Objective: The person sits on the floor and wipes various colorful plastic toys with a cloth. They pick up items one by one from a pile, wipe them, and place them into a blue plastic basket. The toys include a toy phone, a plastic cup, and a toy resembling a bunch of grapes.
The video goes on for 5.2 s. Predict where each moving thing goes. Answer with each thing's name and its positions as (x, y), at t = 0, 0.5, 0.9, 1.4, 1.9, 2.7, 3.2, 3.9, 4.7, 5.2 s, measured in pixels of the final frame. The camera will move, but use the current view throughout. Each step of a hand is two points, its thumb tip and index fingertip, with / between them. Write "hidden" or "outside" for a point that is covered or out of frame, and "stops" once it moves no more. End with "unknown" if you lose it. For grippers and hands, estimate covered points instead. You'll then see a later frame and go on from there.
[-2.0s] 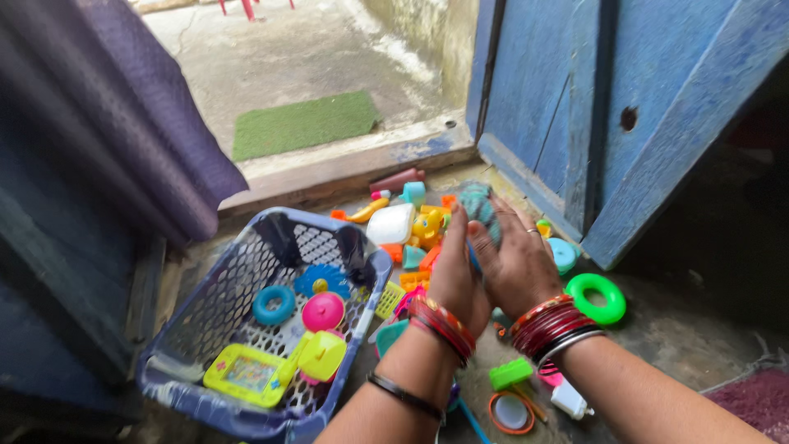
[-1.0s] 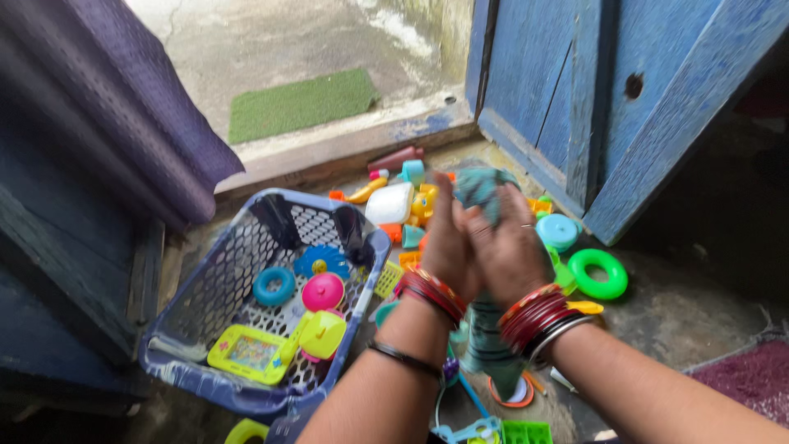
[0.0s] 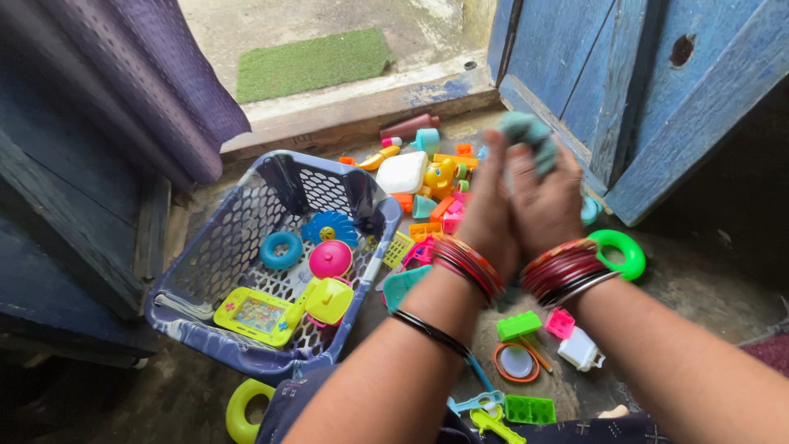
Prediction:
teal striped cloth: (528, 142) (509, 167) (574, 249) (601, 182) (509, 205) (538, 194) (522, 285) (525, 220) (489, 186) (530, 291)
blue wing-shaped toy with yellow knob: (486, 153) (525, 180) (560, 203) (569, 216) (519, 164) (493, 197) (509, 197) (495, 206) (454, 150) (526, 212)
left hand: (489, 136)/(550, 155) (460, 136)/(516, 145) (532, 156)/(587, 164) (540, 175)/(597, 188) (427, 150)/(520, 156) (481, 174)/(511, 178) (481, 171)/(505, 167) (470, 175)/(502, 170) (435, 150)/(478, 146) (493, 176)/(523, 180)
right hand: (513, 146)/(520, 140) (493, 185)/(500, 162) (580, 150)/(563, 168) (582, 162)/(575, 173) (483, 239)/(513, 171) (509, 213)/(531, 184) (560, 163)/(543, 166) (520, 168)/(522, 152) (478, 208)/(497, 138) (562, 145)/(554, 192)

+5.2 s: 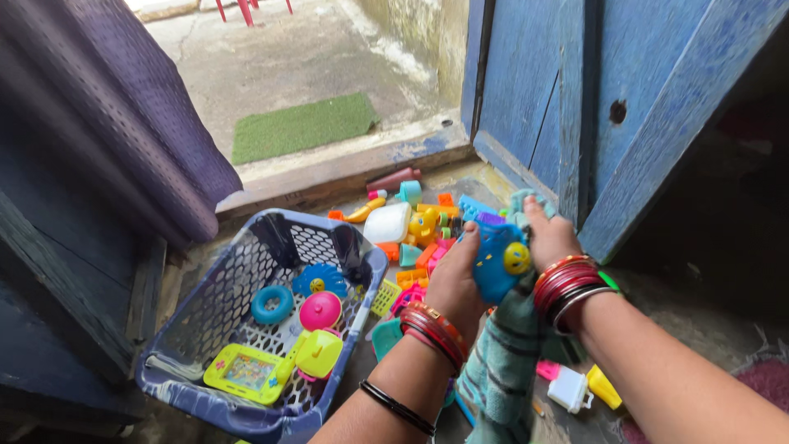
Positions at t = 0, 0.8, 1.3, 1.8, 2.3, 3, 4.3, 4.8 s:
teal striped cloth: (509, 333) (500, 303) (497, 261) (456, 346) (472, 344) (458, 341) (468, 211) (519, 243)
blue wing-shaped toy with yellow knob: (498, 259) (476, 240) (434, 222) (432, 215) (475, 241) (462, 247) (454, 228) (508, 263)
left hand: (466, 227)/(494, 229) (468, 211)/(480, 210) (393, 196)/(409, 210) (389, 197)/(408, 207) (454, 209)/(455, 226) (448, 214)/(451, 220) (417, 206)/(495, 203) (492, 226)/(501, 229)
right hand: (528, 195)/(528, 237) (496, 184)/(494, 208) (489, 252)/(498, 219) (514, 223)/(515, 199) (473, 309)/(479, 298) (479, 330)/(481, 325) (460, 242)/(482, 198) (516, 202)/(513, 209)

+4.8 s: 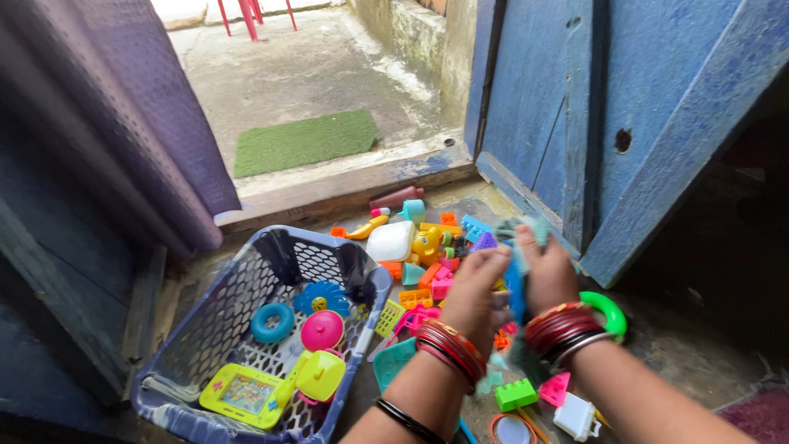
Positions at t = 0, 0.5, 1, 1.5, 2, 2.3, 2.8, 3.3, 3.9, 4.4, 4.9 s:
teal striped cloth: (528, 265) (525, 286) (486, 236) (489, 253) (463, 310) (477, 248) (475, 328) (472, 314) (482, 310) (492, 282) (474, 296)
blue wing-shaped toy with yellow knob: (514, 284) (495, 268) (439, 256) (482, 316) (434, 252) (441, 272) (411, 277) (443, 284) (457, 288) (452, 259) (347, 313)
left hand: (498, 247)/(506, 250) (460, 243)/(482, 241) (416, 225)/(451, 232) (444, 238)/(477, 248) (407, 216)/(427, 212) (424, 222)/(444, 210) (378, 240)/(392, 239) (436, 245)/(442, 233) (450, 263)/(450, 239) (438, 267)/(421, 250) (344, 326)/(330, 325)
right hand: (521, 224)/(517, 230) (524, 226)/(513, 234) (468, 264)/(462, 243) (480, 229)/(496, 222) (454, 329)/(441, 306) (481, 280)/(471, 241) (460, 290)/(444, 276) (456, 267)/(448, 262) (461, 259)/(457, 253) (482, 238)/(484, 233) (452, 268)/(454, 265)

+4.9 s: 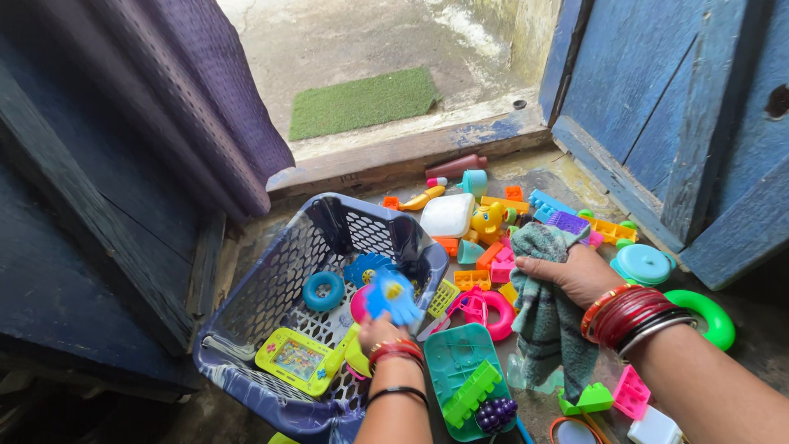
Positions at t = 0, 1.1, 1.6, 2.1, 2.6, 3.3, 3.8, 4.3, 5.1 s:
teal striped cloth: (550, 302) (569, 330) (560, 325) (545, 319) (537, 320) (566, 283) (592, 294) (593, 307) (665, 342)
blue wing-shaped toy with yellow knob: (392, 297) (380, 285) stops
long green building block: (471, 392) (483, 400) (490, 389) (492, 374) (496, 372) (532, 287) (577, 308) (574, 317) (708, 376)
left hand: (388, 307)/(373, 303) (491, 374)/(484, 361) (477, 372)/(480, 358) (472, 371)/(471, 364) (474, 371)/(472, 360) (505, 230)/(508, 231) (528, 224)/(548, 225) (544, 241)/(561, 233) (629, 304)/(630, 277)
right hand: (520, 261)/(521, 256) (537, 291)/(538, 275) (529, 287)/(530, 271) (514, 285)/(515, 269) (504, 285)/(507, 267) (539, 255)/(543, 218) (573, 294)/(569, 247) (578, 275)/(582, 236) (640, 253)/(624, 259)

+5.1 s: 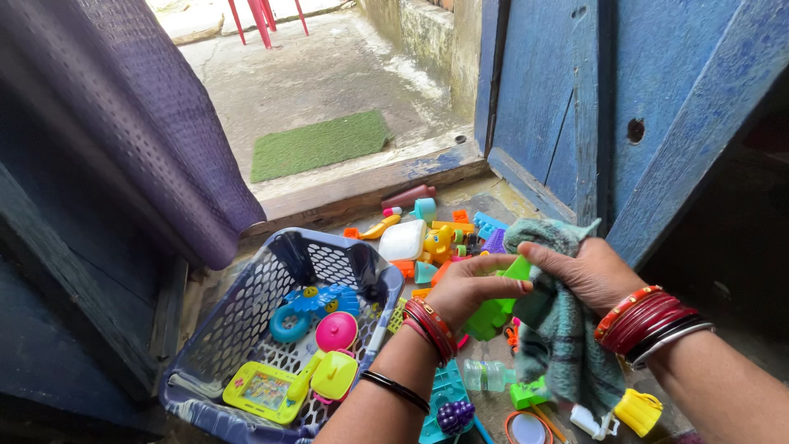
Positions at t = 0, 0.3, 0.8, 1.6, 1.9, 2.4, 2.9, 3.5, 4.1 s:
teal striped cloth: (557, 314) (563, 289) (480, 277) (475, 306) (532, 242) (464, 281) (473, 279) (476, 278) (527, 278)
long green building block: (498, 300) (503, 286) (453, 242) (446, 242) (492, 284) (435, 235) (446, 230) (460, 214) (484, 260)
left hand: (523, 286)/(529, 268) (516, 270)/(510, 252) (437, 233)/(461, 231) (444, 228)/(466, 225) (486, 237)/(507, 243) (419, 234)/(433, 232) (435, 234)/(451, 232) (447, 222)/(464, 221) (466, 229)/(482, 235)
right hand: (530, 248)/(526, 255) (537, 230)/(537, 227) (459, 293)/(459, 256) (466, 266)/(467, 242) (518, 214)/(521, 198) (447, 290)/(439, 251) (454, 284)/(448, 255) (460, 271)/(454, 243) (522, 226)/(518, 222)

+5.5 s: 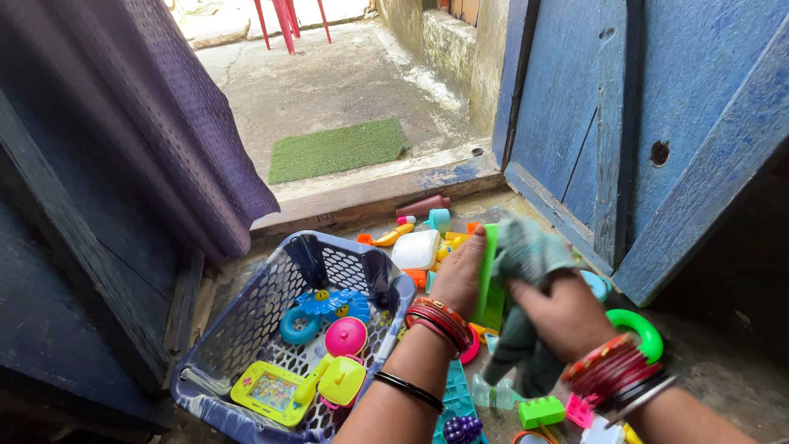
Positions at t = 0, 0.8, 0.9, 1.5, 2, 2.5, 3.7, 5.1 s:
teal striped cloth: (528, 290) (509, 331) (499, 297) (518, 355) (537, 322) (511, 281) (480, 299) (466, 295)
long green building block: (489, 275) (480, 263) (478, 267) (482, 258) (490, 243) (468, 265) (467, 242) (466, 251)
left hand: (469, 227)/(495, 244) (478, 232)/(491, 233) (478, 233)/(489, 235) (480, 225)/(488, 219) (490, 230)/(502, 224) (466, 224)/(477, 225) (458, 216)/(471, 238) (453, 233)/(469, 244)
right hand: (514, 281)/(516, 246) (498, 331)/(483, 279) (511, 324)/(505, 275) (499, 323)/(486, 281) (517, 290)/(502, 266) (509, 308)/(507, 264) (498, 321)/(478, 285) (500, 317)/(477, 297)

